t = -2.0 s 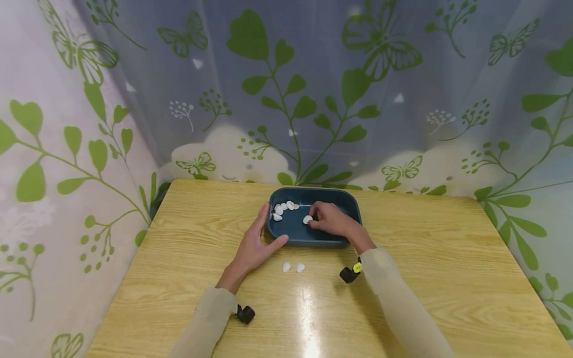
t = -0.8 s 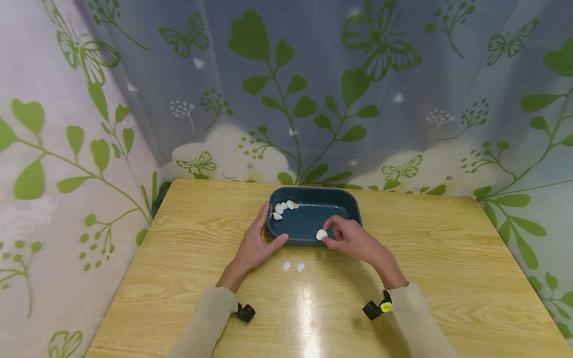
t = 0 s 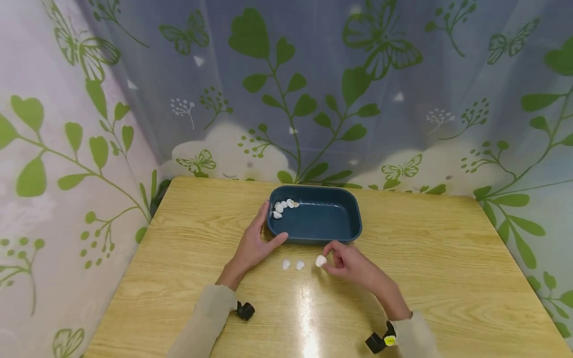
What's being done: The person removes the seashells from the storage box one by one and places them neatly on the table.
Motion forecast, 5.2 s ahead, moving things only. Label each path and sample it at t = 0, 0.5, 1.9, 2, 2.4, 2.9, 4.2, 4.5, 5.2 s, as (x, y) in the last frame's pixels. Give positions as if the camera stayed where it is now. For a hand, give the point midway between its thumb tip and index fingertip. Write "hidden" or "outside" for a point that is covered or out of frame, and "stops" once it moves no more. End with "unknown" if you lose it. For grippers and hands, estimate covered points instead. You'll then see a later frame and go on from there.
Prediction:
white seashell: (277, 215) (277, 215) (277, 215) (277, 215) (277, 215) (277, 215) (280, 221) (282, 222) (297, 222)
right hand: (321, 258) (315, 262) (318, 244) (316, 239) (306, 225) (285, 217) (281, 217) (281, 219) (296, 221)

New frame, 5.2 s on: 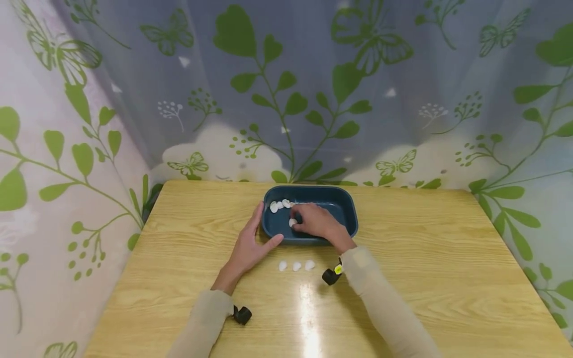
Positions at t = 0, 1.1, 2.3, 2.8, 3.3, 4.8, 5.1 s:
white seashell: (293, 223) (296, 226) (307, 225) (312, 233) (317, 245) (322, 265) (322, 265)
right hand: (292, 221) (295, 225) (306, 224) (312, 233) (316, 243) (322, 262) (322, 262)

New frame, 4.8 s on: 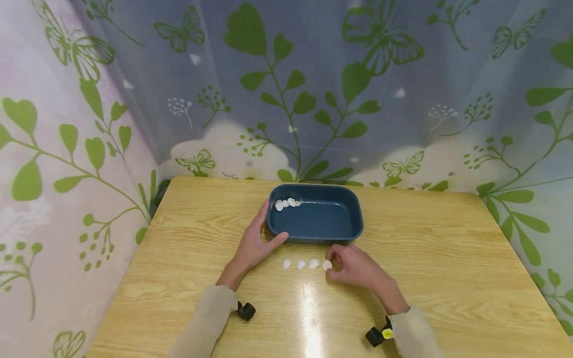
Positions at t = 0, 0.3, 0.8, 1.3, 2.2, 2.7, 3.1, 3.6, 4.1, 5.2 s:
white seashell: (291, 202) (291, 202) (291, 202) (291, 202) (291, 202) (292, 205) (296, 209) (298, 211) (302, 216) (312, 220)
right hand: (327, 262) (326, 262) (325, 257) (321, 231) (297, 205) (292, 207) (296, 210) (299, 209) (301, 214) (311, 218)

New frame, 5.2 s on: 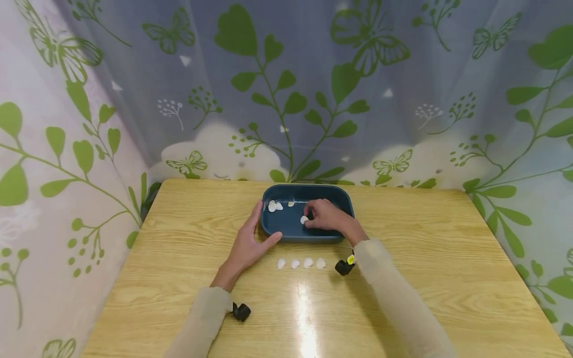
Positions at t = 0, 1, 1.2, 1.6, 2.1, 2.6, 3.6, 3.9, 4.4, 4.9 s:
white seashell: (304, 220) (304, 218) (304, 218) (304, 221) (302, 233) (300, 243) (283, 279) stops
right hand: (303, 218) (304, 217) (304, 217) (305, 220) (302, 232) (300, 241) (285, 274) (285, 277) (292, 241) (292, 215)

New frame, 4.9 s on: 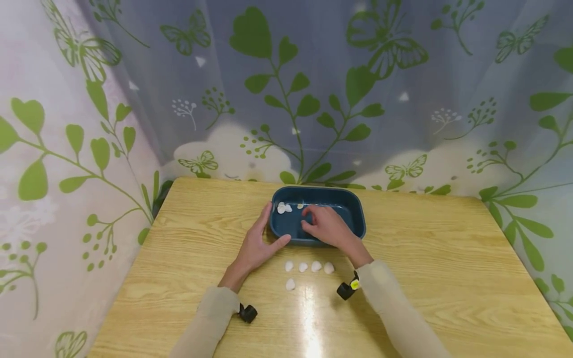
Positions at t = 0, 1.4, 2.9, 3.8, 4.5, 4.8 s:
white seashell: (288, 208) (297, 214) (307, 226) (309, 225) (310, 250) (306, 274)
right hand: (301, 217) (296, 212) (306, 224) (308, 223) (310, 249) (307, 271)

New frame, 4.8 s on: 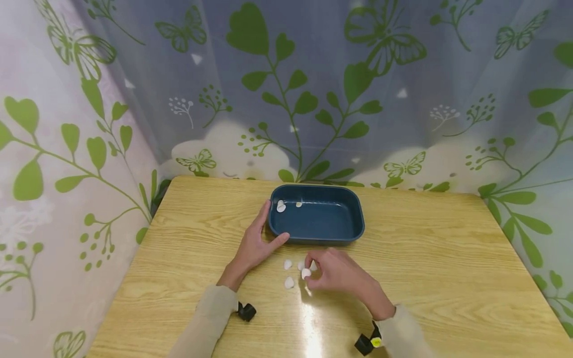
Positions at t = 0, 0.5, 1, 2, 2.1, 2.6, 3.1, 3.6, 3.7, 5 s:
white seashell: (280, 208) (280, 208) (280, 208) (280, 208) (281, 208) (279, 218) (278, 220) (284, 217) (285, 218) (289, 225)
right hand: (306, 269) (304, 278) (305, 246) (284, 207) (283, 208) (280, 216) (280, 220) (285, 213) (284, 214) (288, 223)

